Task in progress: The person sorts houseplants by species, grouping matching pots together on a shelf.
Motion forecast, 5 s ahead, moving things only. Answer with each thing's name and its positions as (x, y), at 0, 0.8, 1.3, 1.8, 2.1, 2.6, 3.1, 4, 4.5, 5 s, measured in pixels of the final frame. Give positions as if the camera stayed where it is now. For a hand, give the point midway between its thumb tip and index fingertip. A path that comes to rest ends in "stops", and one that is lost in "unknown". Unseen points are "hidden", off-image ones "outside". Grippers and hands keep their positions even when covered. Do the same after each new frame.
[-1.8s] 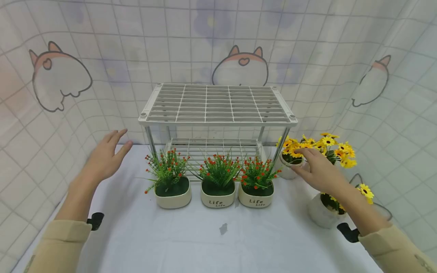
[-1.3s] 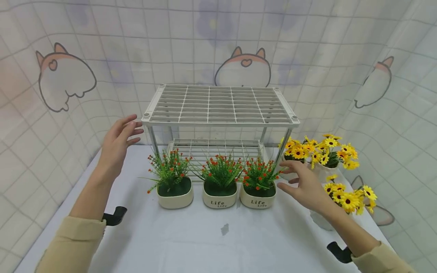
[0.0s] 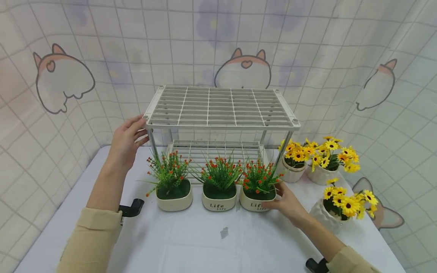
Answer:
cream 'Life' pot with red flowers: (258, 190) (268, 189) (281, 180) (283, 163) (281, 146) (267, 106) (244, 94) (206, 88) (190, 85) (181, 83)
right hand: (263, 189) (272, 188) (286, 181) (288, 166) (286, 152) (273, 113) (252, 103) (219, 98) (203, 96) (194, 94)

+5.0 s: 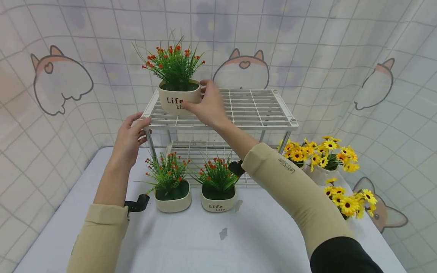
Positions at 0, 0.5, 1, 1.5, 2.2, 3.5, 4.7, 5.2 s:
cream 'Life' pot with red flowers: (218, 190) (218, 190) (218, 190) (218, 190) (218, 190) (223, 191) (244, 183) (247, 160)
right hand: (192, 95) (200, 107) (228, 139) (249, 168) (233, 189) (228, 189) (251, 182) (255, 162)

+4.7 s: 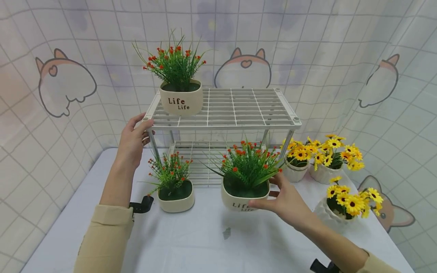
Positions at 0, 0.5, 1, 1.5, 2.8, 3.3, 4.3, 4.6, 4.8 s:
cream 'Life' pot with red flowers: (247, 183) (249, 160) (248, 128) (245, 98) (229, 84) stops
right hand: (254, 182) (257, 161) (254, 129) (252, 105) (239, 96) (241, 99) (221, 157) (209, 176) (202, 185)

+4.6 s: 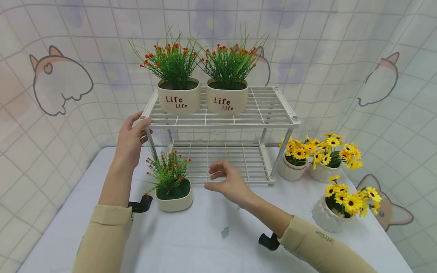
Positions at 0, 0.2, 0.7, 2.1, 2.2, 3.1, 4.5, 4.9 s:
plain cream pot with red flowers: (173, 188) (173, 188) (173, 187) (190, 193) (195, 193) (225, 188) (272, 137) (279, 107)
right hand: (207, 175) (200, 184) (187, 189) (199, 191) (203, 191) (235, 185) (280, 143) (287, 118)

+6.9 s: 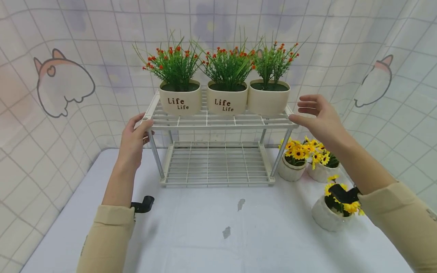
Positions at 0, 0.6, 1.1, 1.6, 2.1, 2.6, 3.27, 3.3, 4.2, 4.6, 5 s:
white textured pot with yellow daisies: (337, 206) (337, 206) (337, 206) (337, 206) (337, 206) (336, 205) (337, 204) (337, 204) (306, 201) (284, 193) (265, 182)
right hand: (291, 108) (310, 154) (320, 187) (335, 208) (345, 209) (337, 206) (336, 202) (336, 202) (307, 198) (284, 190) (264, 180)

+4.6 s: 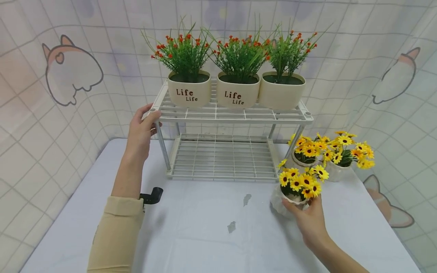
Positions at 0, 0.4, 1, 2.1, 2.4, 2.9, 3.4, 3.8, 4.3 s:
white textured pot with yellow daisies: (294, 192) (275, 180) (256, 166) (227, 156) (215, 154) (202, 151) (193, 148) stops
right hand: (292, 188) (273, 178) (254, 164) (230, 159) (220, 158) (208, 155) (200, 152) (198, 152) (205, 166)

